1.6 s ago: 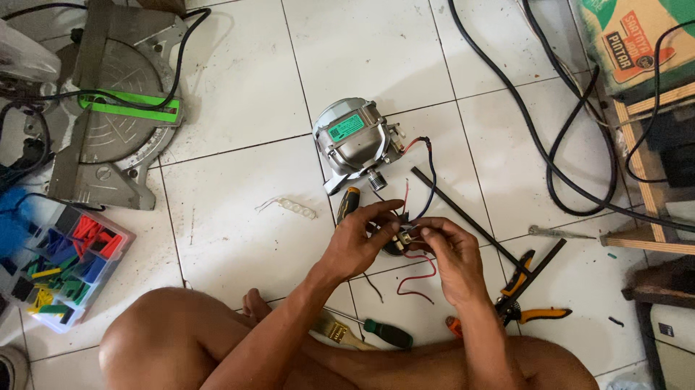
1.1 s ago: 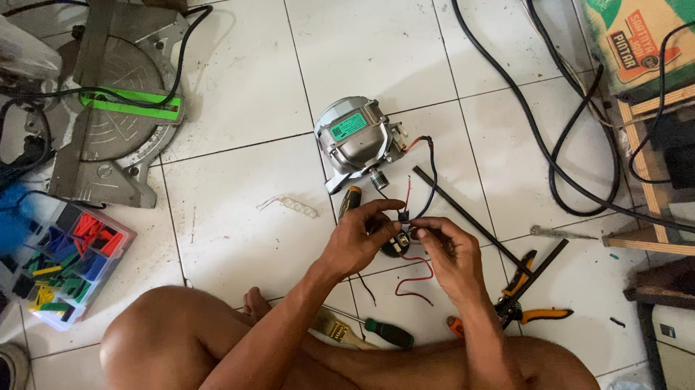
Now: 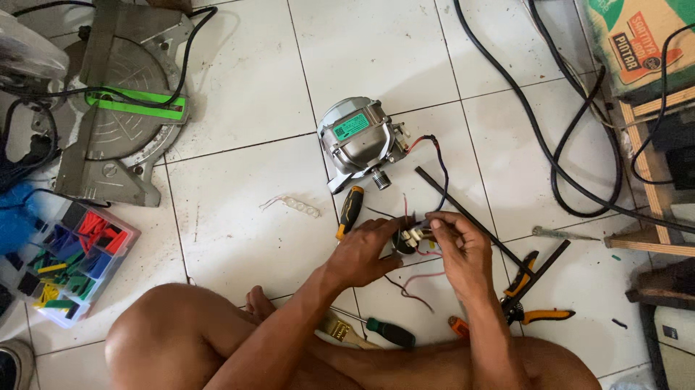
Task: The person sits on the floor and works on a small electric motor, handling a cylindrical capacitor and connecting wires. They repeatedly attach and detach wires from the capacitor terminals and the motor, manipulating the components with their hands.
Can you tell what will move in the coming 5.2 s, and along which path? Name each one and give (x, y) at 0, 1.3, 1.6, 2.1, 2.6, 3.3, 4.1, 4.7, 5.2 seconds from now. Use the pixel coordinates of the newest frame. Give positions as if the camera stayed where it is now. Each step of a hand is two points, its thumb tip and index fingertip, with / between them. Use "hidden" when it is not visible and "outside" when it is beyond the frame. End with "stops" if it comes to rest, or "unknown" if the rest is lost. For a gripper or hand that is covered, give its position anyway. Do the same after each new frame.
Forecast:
silver cylindrical capacitor with leads: (406, 239) (409, 240) (396, 238) (394, 238) (390, 234) (401, 223) (402, 222) (400, 221) (390, 218)
blue and red motor wire harness: (446, 181) (453, 177) (470, 180) (464, 180) (463, 182) (453, 175) (449, 172) (442, 169) (433, 173)
left hand: (401, 264)/(407, 221) (397, 240)/(406, 213) (395, 233)/(407, 218) (391, 226)/(402, 217) (383, 220)/(397, 212) (403, 249)/(402, 206) (410, 258)/(406, 209) (406, 249)/(403, 201) (389, 241)/(398, 199)
right hand: (439, 223)/(431, 217) (484, 221)/(469, 198) (468, 232)/(454, 200) (416, 247)/(463, 202) (404, 244)/(424, 215) (428, 229)/(433, 214) (430, 226)/(437, 211) (429, 228)/(440, 214) (415, 236)/(420, 225)

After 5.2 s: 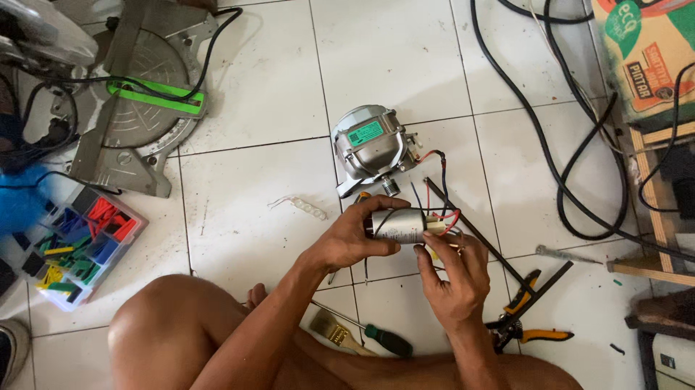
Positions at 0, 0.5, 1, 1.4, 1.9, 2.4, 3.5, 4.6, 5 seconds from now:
left hand: (396, 248)/(407, 208) (390, 245)/(403, 208) (389, 243)/(403, 207) (386, 241)/(403, 207) (384, 241)/(404, 208) (381, 240)/(404, 207) (385, 242)/(403, 209) (390, 259)/(413, 210) (391, 259)/(411, 205)
right hand: (421, 246)/(428, 235) (418, 245)/(423, 236) (420, 245)/(424, 236) (420, 244)/(426, 236) (421, 243)/(426, 236) (422, 245)/(426, 236) (426, 243)/(428, 236) (424, 254)/(416, 254) (430, 252)/(422, 257)

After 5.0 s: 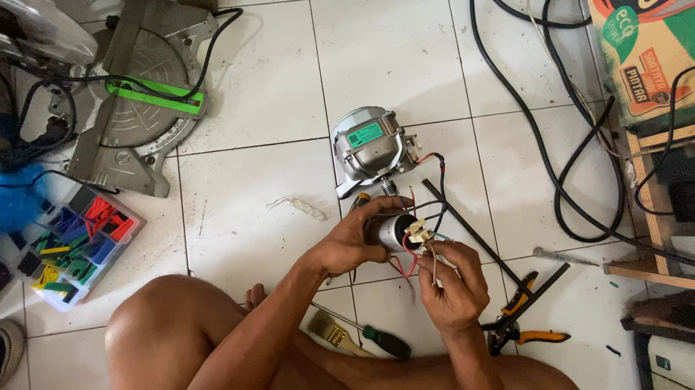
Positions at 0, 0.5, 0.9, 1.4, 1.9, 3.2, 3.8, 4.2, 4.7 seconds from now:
silver cylindrical capacitor with leads: (395, 232) (396, 232) (394, 231) (392, 226) (389, 222) (402, 235) (405, 234) (396, 242) (381, 251)
blue and red motor wire harness: (443, 188) (441, 189) (441, 190) (455, 202) stops
short cream-colored wire: (434, 266) (438, 259) (439, 256) (495, 238) (518, 241) (463, 250) (431, 264) (442, 267) (425, 288)
left hand: (389, 259)/(410, 206) (390, 260)/(410, 203) (389, 262)/(407, 200) (387, 257)/(402, 200) (392, 250)/(395, 201) (402, 250)/(399, 204) (396, 228)/(408, 203) (395, 228)/(410, 213) (385, 222)/(389, 235)
right hand: (429, 252)/(420, 257) (418, 252)/(426, 244) (418, 252)/(419, 245) (499, 238)/(506, 238) (518, 243)/(523, 243) (466, 245)/(469, 245) (403, 265)/(419, 259) (412, 270)/(433, 248) (409, 281)/(432, 251)

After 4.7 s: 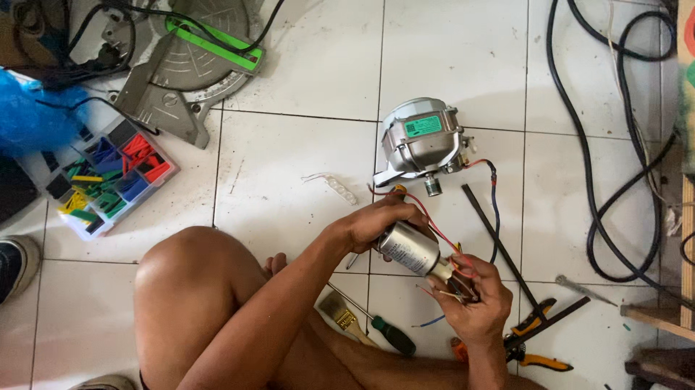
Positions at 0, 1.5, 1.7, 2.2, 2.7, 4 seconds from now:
silver cylindrical capacitor with leads: (409, 248) (395, 250) (394, 249) (403, 252) (404, 252) (397, 247)
short cream-colored wire: (445, 294) (417, 308) (420, 309) (445, 317) (449, 317) (423, 304)
left hand: (424, 220)/(423, 234) (412, 198)/(423, 204) (416, 196)/(408, 237) (422, 201)/(421, 236) (420, 202)/(422, 234) (419, 201)/(406, 234)
right hand: (430, 283)/(460, 258) (406, 293)/(438, 275) (406, 293)/(442, 271) (420, 292)/(467, 288) (422, 288)/(455, 281) (409, 285)/(437, 273)

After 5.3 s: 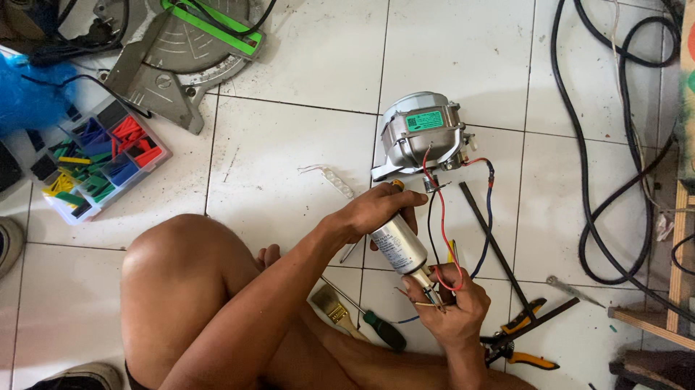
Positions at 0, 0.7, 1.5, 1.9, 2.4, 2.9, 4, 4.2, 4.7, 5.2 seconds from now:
silver cylindrical capacitor with leads: (399, 245) (398, 244) (398, 243) (401, 239) (425, 242) (441, 248) (443, 238) (444, 242) (430, 249) (419, 259)
short cream-colored wire: (421, 303) (422, 303) (422, 303) (429, 298) (463, 307) (459, 311) (460, 283) (452, 278) (452, 293) hidden
left hand: (426, 200)/(409, 233) (425, 199)/(410, 235) (426, 201)/(410, 234) (423, 194)/(415, 227) (435, 218)/(442, 225) (434, 249)/(451, 234) (437, 273)/(458, 202) (438, 238)/(449, 190) (430, 196)/(441, 191) (453, 229)/(446, 228)
right hand: (408, 281)/(438, 271) (408, 283)/(436, 272) (408, 282)/(438, 272) (414, 280)/(447, 267) (452, 268)/(469, 263) (456, 273)/(467, 272) (451, 255)/(471, 249) (444, 256)/(460, 251) (429, 272)/(443, 258) (514, 264)/(504, 254)

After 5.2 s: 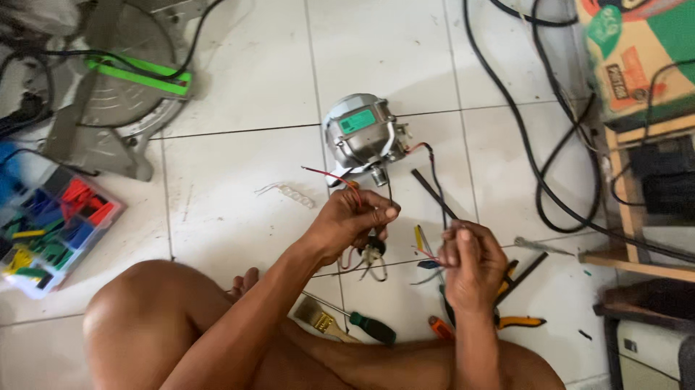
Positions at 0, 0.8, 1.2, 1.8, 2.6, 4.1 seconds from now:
left hand: (396, 213)/(392, 214) (385, 228)/(413, 211) (395, 235)/(408, 232) (411, 245)/(414, 228) (402, 243)/(394, 245) (398, 229)/(399, 206)
right hand: (463, 233)/(454, 226) (444, 232)/(445, 223) (430, 233)/(432, 231) (428, 234)/(427, 233) (415, 240)/(412, 239) (434, 232)/(432, 240)

